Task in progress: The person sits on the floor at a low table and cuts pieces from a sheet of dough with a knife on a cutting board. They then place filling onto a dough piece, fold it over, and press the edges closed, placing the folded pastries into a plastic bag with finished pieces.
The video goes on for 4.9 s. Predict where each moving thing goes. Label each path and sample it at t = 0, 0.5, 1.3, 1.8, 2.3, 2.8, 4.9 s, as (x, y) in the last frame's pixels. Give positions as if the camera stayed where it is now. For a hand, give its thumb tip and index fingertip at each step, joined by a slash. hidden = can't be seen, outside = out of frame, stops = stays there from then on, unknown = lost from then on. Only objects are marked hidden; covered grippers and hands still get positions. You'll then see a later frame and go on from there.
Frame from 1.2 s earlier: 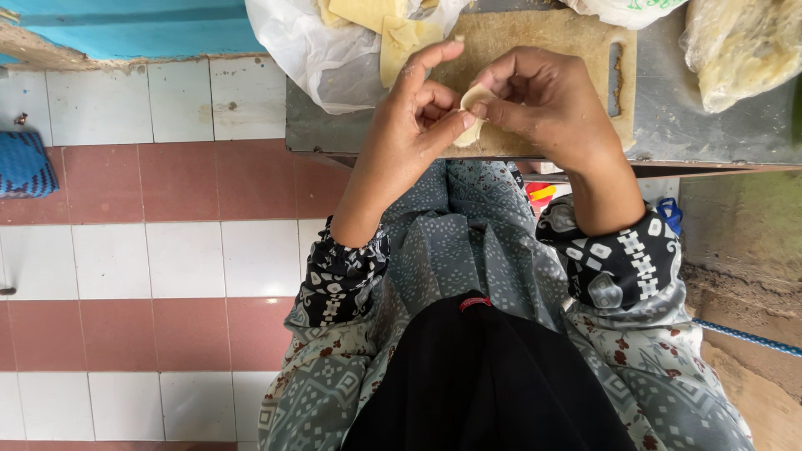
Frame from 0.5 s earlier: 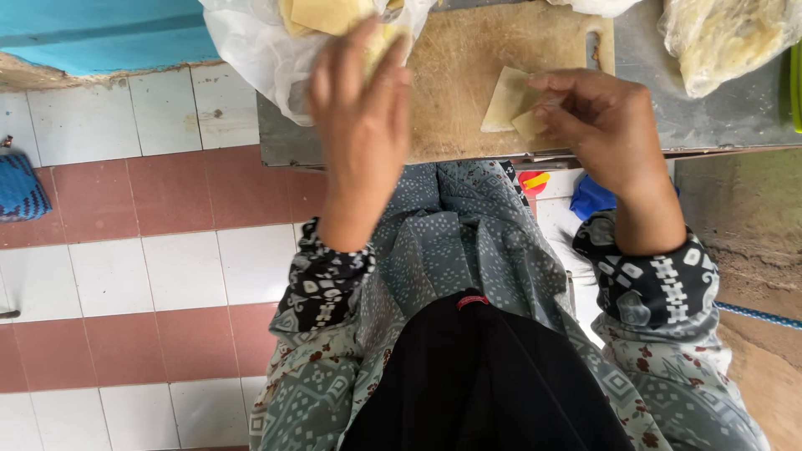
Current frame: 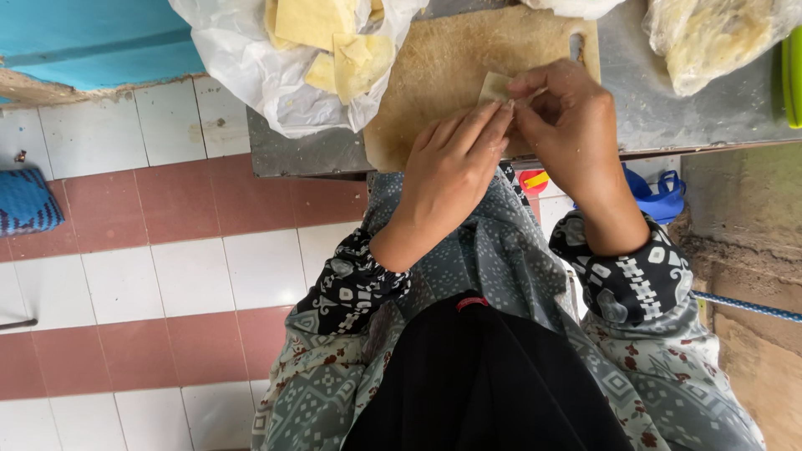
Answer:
thin triangular dough piece: (497, 93) (513, 83) (487, 104) (491, 116) stops
left hand: (502, 140)/(505, 104) (501, 123)/(503, 108) (472, 158)/(477, 120) (480, 182)/(481, 124) (481, 185)/(482, 122) (484, 187)/(482, 129) (477, 129)/(449, 126)
right hand: (520, 107)/(519, 89) (527, 124)/(521, 113) (496, 165)/(488, 132) (743, 37)/outside (751, 4)/outside (522, 123)/(493, 83) unknown

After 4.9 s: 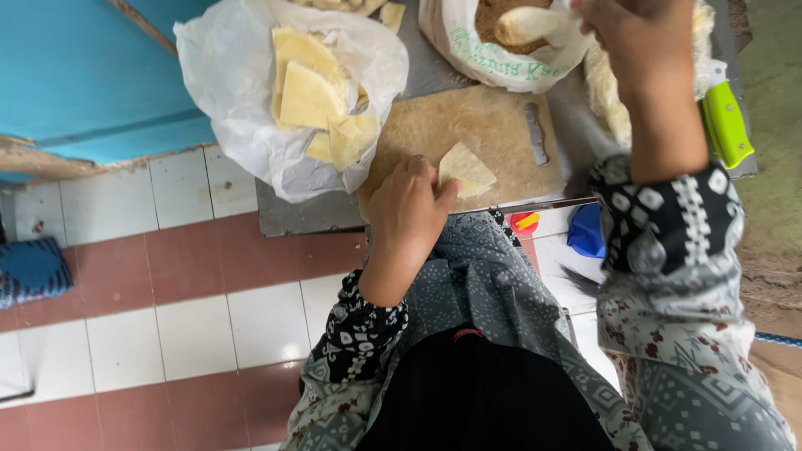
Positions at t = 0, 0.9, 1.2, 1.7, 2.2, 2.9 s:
white plastic spoon: hidden (481, 181) (531, 102) (513, 14) stops
left hand: (455, 183)/(431, 182) (441, 179)/(434, 173) (448, 183)/(444, 173) (450, 181)/(451, 170) stops

